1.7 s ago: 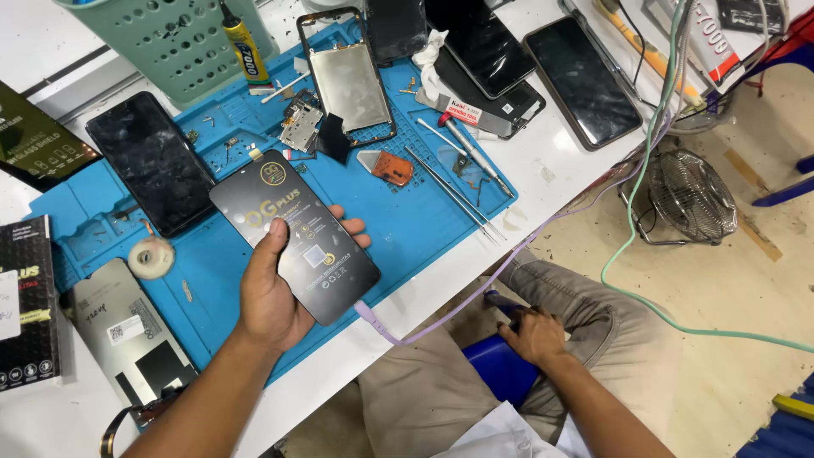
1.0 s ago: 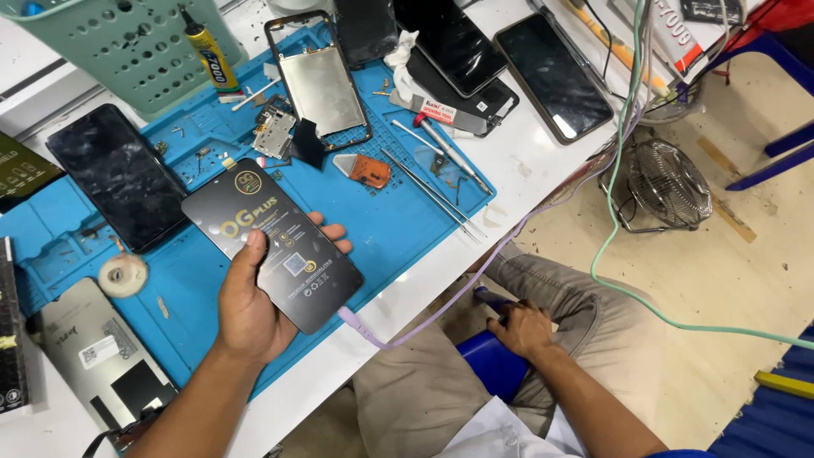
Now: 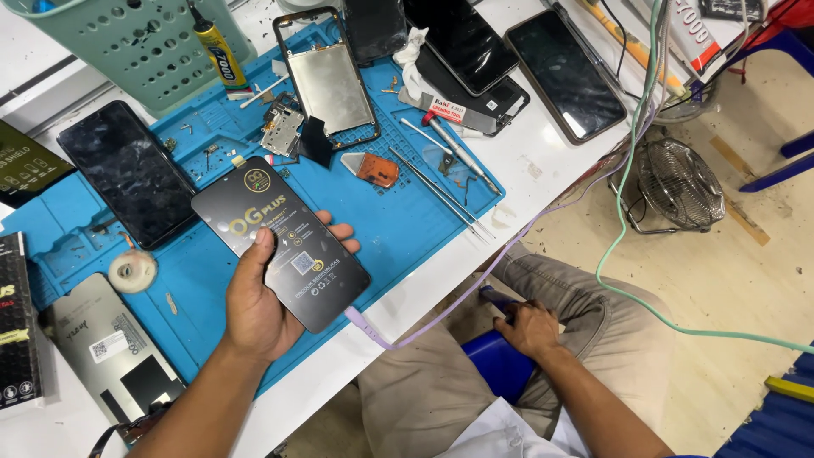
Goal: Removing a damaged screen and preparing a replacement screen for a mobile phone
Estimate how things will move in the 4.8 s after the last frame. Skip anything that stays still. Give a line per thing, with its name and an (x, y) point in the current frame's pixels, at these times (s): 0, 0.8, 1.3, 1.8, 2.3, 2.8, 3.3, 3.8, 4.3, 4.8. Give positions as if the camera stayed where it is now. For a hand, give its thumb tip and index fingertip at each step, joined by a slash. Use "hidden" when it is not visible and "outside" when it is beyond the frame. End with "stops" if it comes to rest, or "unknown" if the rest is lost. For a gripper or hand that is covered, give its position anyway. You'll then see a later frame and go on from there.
left hand: (264, 232)/(325, 216) (261, 233)/(325, 217) (263, 234)/(326, 217) (254, 229)/(328, 217) (255, 230)/(328, 216) (253, 229)/(325, 214) stops

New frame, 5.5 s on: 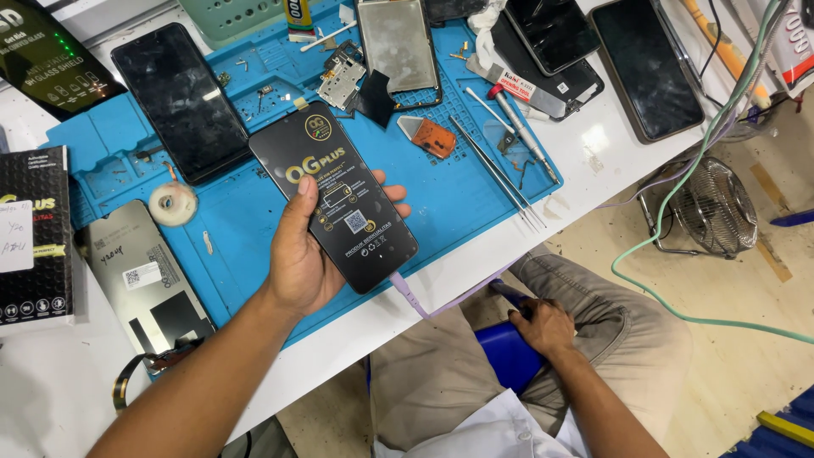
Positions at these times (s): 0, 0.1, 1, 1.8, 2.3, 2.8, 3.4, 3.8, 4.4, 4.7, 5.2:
phone with OG Plus screen protector: (333, 197) (333, 197) (333, 198) (339, 199) (340, 196) (338, 191) (348, 192) (342, 189) (366, 214) (380, 218) (378, 204)
left hand: (305, 180)/(378, 174) (306, 179)/(377, 174) (306, 180)/(378, 176) (310, 180)/(381, 173) (311, 182)/(385, 174) (298, 186)/(382, 181) (304, 182)/(388, 184) (301, 173)/(390, 176) (350, 233)/(406, 198) (396, 272)/(445, 240) (459, 387)/(401, 381)
right hand: (512, 311)/(521, 305) (512, 311)/(522, 308) (511, 311)/(520, 306) (513, 312)/(521, 304) (514, 311)/(520, 306) (515, 314)/(522, 308) (523, 317)/(523, 310) (528, 325)/(522, 315) (391, 318)/(412, 197) (412, 301)/(402, 209) (402, 286)/(407, 175)

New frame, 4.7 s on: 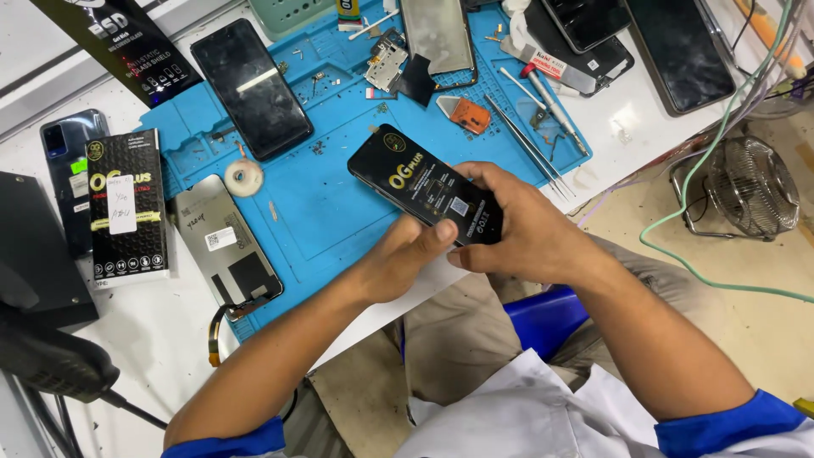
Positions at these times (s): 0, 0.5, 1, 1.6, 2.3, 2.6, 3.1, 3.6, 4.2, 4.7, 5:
phone with OG Plus screen protector: (426, 187) (422, 177) (384, 209) stops
black phone back cover: outside outside outside outside outside outside outside outside (542, 74) (474, 156) (476, 166)
left hand: (450, 224)/(486, 203) (504, 318)/(451, 318) (496, 319)/(462, 319) (497, 330)/(471, 323) (499, 327)/(461, 316) (501, 321)/(454, 315) (499, 329)/(457, 324) (500, 325)/(457, 324) (476, 296)/(476, 256) (465, 242)/(465, 245) (473, 255)/(452, 266)
right hand: (457, 258)/(447, 178) (447, 245)/(451, 148) (422, 254)/(404, 182) (404, 263)/(406, 188) (428, 221)/(427, 170) (488, 69)/(490, 38) outside outside (573, 146)/(572, 150) (512, 224)/(502, 221) (522, 229)/(516, 235)

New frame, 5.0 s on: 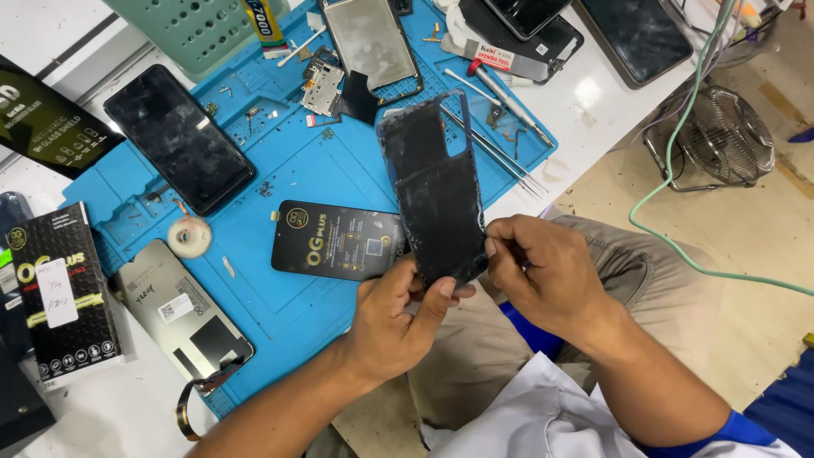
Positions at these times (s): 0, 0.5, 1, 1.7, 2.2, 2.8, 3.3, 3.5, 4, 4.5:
black phone back cover: (434, 190) (434, 199) (448, 207) (445, 220) (431, 201) (447, 214) (442, 210) (431, 205) (448, 218) (432, 240)
left hand: (450, 284)/(431, 297) (455, 288)/(446, 278) (458, 294)/(453, 273) (469, 308)/(448, 296) (450, 286)/(453, 262) (460, 298)/(456, 284) (454, 291)/(455, 278) (449, 286)/(419, 307) (457, 302)/(434, 308) (455, 290)/(430, 314)
right hand: (499, 242)/(494, 250) (509, 249)/(503, 255) (490, 238)/(498, 250) (503, 236)/(511, 258) (492, 232)/(483, 235) (503, 235)/(498, 238) (553, 225)/(558, 250) (526, 256)/(533, 281) (500, 243)/(503, 254) (500, 251)/(491, 255)

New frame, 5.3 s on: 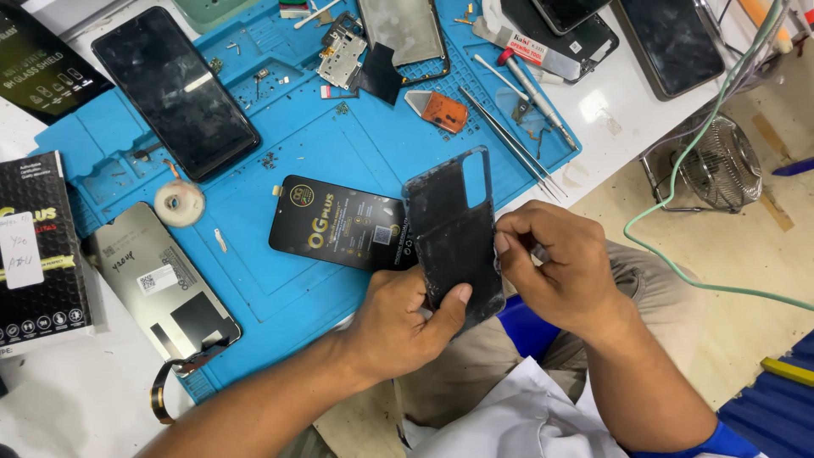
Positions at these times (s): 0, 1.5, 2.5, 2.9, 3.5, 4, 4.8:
black phone back cover: (454, 238) (460, 249) (456, 252) (454, 252) (469, 249) (463, 248) (480, 257)
left hand: (463, 290)/(436, 309) (463, 297)/(437, 310) (460, 297)/(457, 263) (459, 298)/(457, 261) (462, 306)/(470, 266) (459, 297)/(460, 272) (459, 311)/(468, 271)
right hand: (502, 231)/(498, 241) (504, 240)/(504, 252) (505, 234)/(498, 244) (503, 236)/(495, 239) (501, 236)/(500, 247) (490, 236)/(500, 244) (506, 251)/(522, 248)

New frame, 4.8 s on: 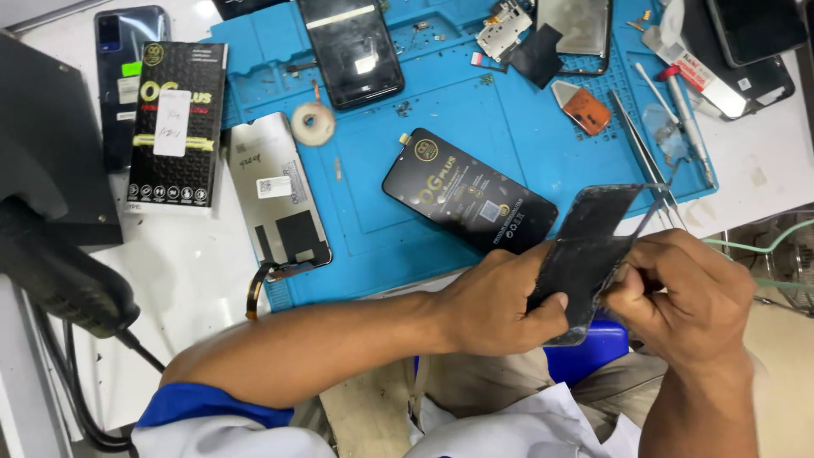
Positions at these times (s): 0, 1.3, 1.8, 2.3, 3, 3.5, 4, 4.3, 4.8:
black phone back cover: (591, 258) (596, 264) (604, 266) (615, 273) (618, 270) (631, 293) (618, 278) (558, 214) (522, 209)
silver-backed screen with flex cable: (277, 192) (277, 192) (277, 192) (277, 192) (277, 192) (291, 187) (364, 235) (619, 327) (642, 342)
left hand: (558, 302)/(572, 269) (556, 311)/(569, 282) (558, 319)/(575, 278) (565, 321)/(590, 273) (566, 310)/(594, 260) (561, 300)/(596, 262) (530, 295)/(566, 267) (527, 292)/(564, 273) (533, 263)/(526, 223)
right hand: (622, 260)/(635, 264) (699, 267)/(681, 281) (711, 356)/(695, 358) (519, 441)/(529, 425) (297, 264)/(290, 260) (290, 267)/(305, 258) (531, 382)/(514, 359) (704, 424)/(730, 424) (681, 392)/(695, 389)

